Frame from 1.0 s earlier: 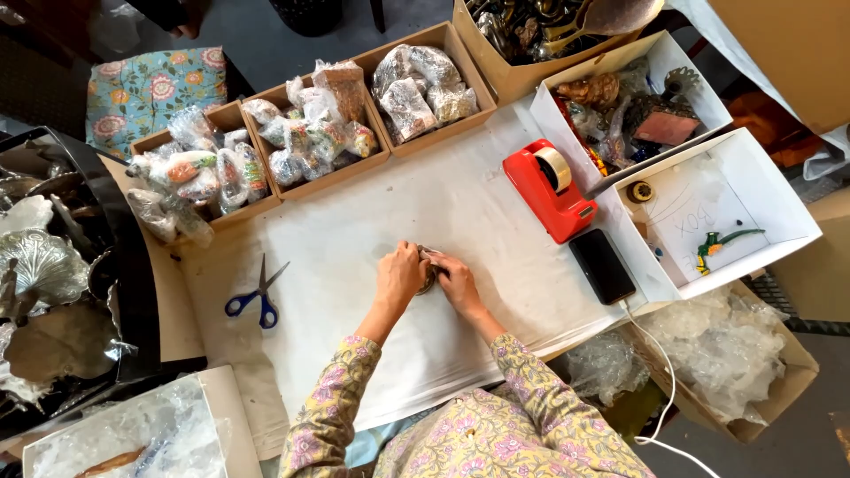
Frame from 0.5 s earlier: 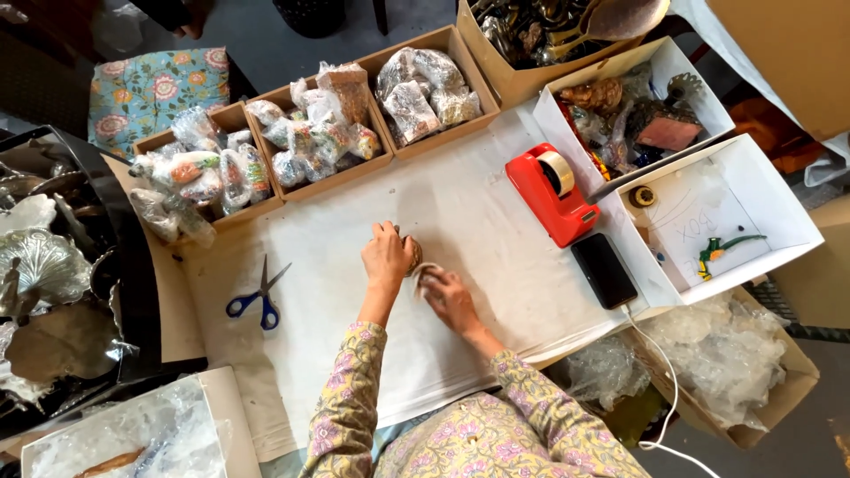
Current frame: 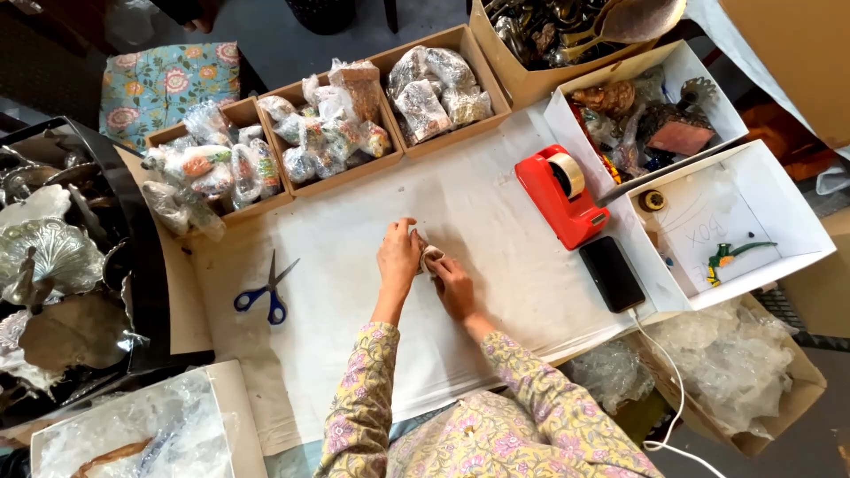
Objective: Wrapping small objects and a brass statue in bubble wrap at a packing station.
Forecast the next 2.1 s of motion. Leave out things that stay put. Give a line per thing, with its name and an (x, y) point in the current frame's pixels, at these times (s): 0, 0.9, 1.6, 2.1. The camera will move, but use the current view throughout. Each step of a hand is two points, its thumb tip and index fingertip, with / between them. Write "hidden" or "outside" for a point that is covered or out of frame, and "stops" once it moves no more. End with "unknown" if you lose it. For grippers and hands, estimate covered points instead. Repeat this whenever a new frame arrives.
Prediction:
right hand: (436, 274)/(427, 256) (420, 280)/(415, 273) (424, 259)/(421, 252) (425, 259)/(418, 248)

